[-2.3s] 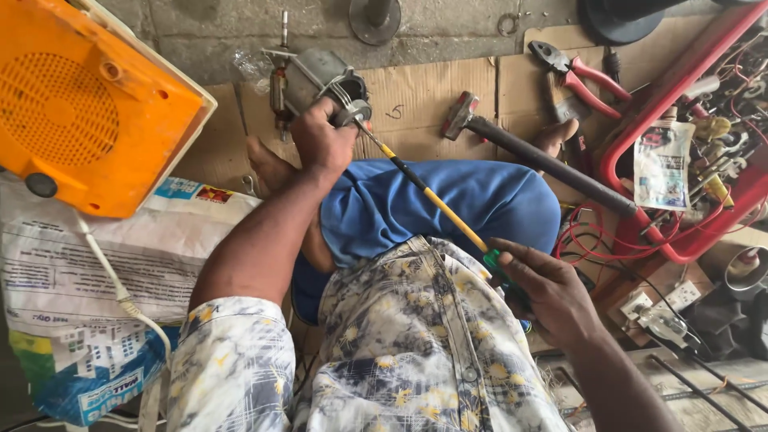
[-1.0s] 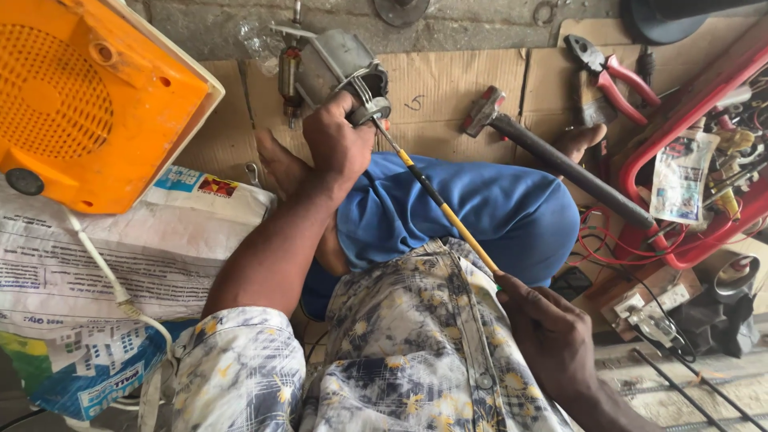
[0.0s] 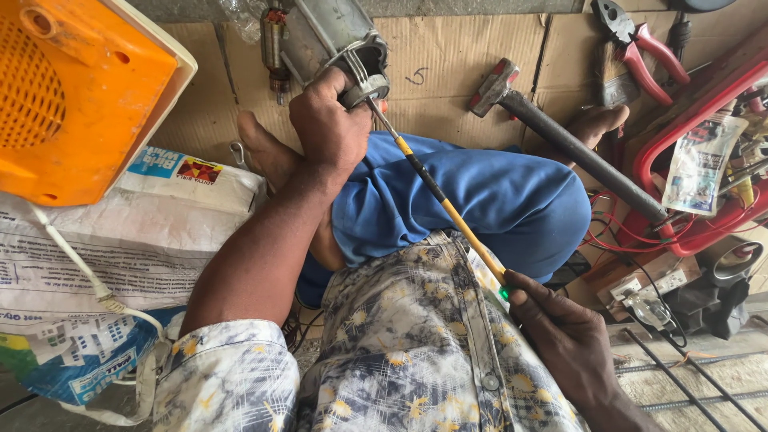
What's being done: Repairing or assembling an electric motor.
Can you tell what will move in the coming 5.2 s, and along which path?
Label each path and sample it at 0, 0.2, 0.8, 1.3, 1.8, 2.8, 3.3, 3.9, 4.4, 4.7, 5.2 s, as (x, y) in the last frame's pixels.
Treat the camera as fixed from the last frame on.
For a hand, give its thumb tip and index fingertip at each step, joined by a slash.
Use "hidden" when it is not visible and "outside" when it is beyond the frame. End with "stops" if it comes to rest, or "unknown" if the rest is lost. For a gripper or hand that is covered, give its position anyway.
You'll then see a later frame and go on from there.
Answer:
long yellow screwdriver with green handle: (456, 217) (455, 215) (475, 222) (453, 215) (452, 215) (452, 220) (474, 221) (456, 219) (452, 214) (467, 207) (488, 207)
left hand: (382, 95)/(365, 82) (380, 89)/(365, 81) (388, 96)/(366, 89) (379, 90)/(369, 77) (379, 92)/(364, 80) (377, 94)/(360, 83) (383, 99)/(360, 95) (387, 90)/(368, 79) (378, 83)/(365, 70) (387, 83)/(367, 68) (375, 94)/(362, 54)
right hand: (522, 302)/(514, 278) (524, 294)/(512, 276) (523, 314)/(529, 278) (505, 307)/(505, 280) (510, 311)/(509, 282) (524, 301)/(512, 283) (521, 309)/(520, 273) (508, 316)/(511, 283) (517, 293)/(509, 273) (539, 275)/(513, 257) (536, 294)/(532, 261)

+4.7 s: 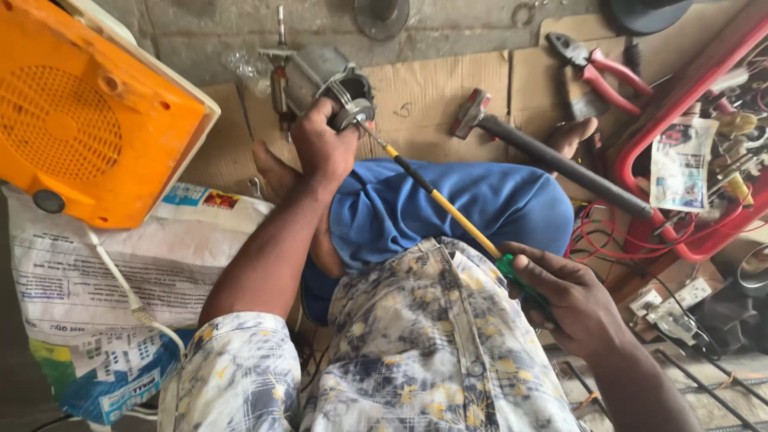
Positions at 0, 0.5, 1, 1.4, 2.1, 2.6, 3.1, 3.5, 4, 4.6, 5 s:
long yellow screwdriver with green handle: (452, 211) (471, 208) (452, 215) (449, 214) (455, 222) (448, 217) (469, 208) (461, 220) (467, 215) (468, 213) (463, 206)
left hand: (370, 117)/(351, 108) (363, 128)/(348, 98) (371, 122)/(348, 107) (371, 122)/(349, 108) (375, 123)/(342, 108) (377, 121)/(346, 112) (385, 119)/(356, 112) (381, 125)/(352, 123) (383, 116)/(359, 110) (391, 125)/(364, 113) (387, 119)/(357, 110)
right hand: (524, 262)/(502, 252) (525, 280)/(520, 253) (515, 274)/(506, 253) (512, 271)/(499, 253) (516, 275)/(503, 256) (503, 279)/(501, 253) (514, 279)/(517, 245) (512, 282)/(498, 262) (523, 270)/(503, 260) (534, 267)/(514, 261) (522, 275)/(508, 264)

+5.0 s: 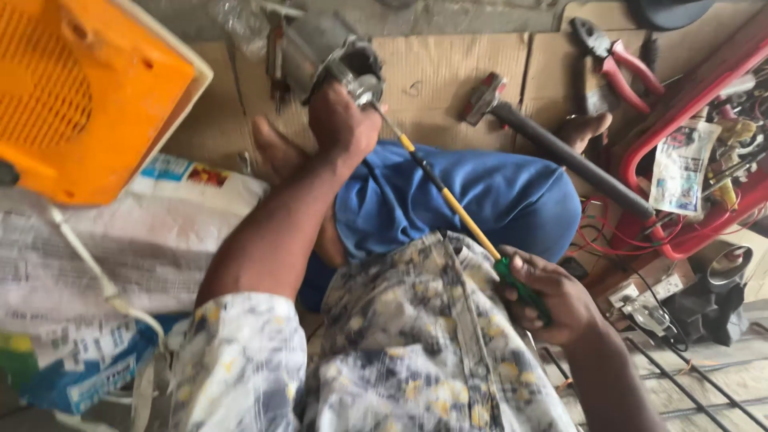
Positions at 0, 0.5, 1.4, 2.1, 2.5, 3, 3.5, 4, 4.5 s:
grey metal motor housing: (334, 60) (332, 74) (332, 88) (324, 81) (325, 67) (319, 82) (322, 71) (321, 79) (320, 84)
long yellow screwdriver with green handle: (458, 209) (459, 215) (463, 219) (456, 206) (458, 206) (468, 205) (455, 207) (454, 216) (448, 228)
left hand: (386, 114)/(356, 102) (383, 116)/(354, 98) (381, 120)/(353, 111) (376, 120)/(348, 109) (373, 114)/(351, 107) (375, 123)/(342, 87) (375, 113)/(348, 95) (369, 112)/(352, 99) (375, 113)/(341, 99)
right hand: (513, 280)/(499, 269) (512, 273)/(509, 254) (508, 276)/(503, 254) (514, 269)/(511, 240) (519, 263)/(502, 248) (528, 274)/(526, 246) (510, 277)/(506, 253) (518, 269)/(501, 254) (519, 261)/(494, 259)

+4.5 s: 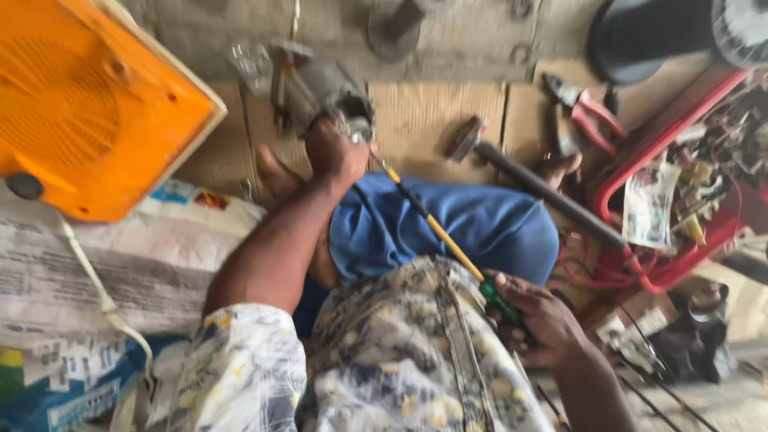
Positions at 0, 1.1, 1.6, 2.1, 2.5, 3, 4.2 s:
grey metal motor housing: (328, 100) (329, 97) (337, 85) (332, 88) (329, 97) stops
long yellow screwdriver with green handle: (445, 236) (452, 224) (451, 223) (447, 234) (449, 227) (451, 227) (456, 220)
right hand: (511, 268)/(488, 267) (504, 285)/(505, 257) (515, 277)/(492, 270) (501, 292)/(488, 281) (504, 289)/(495, 269) (506, 290)/(497, 270) (517, 277)/(507, 260)

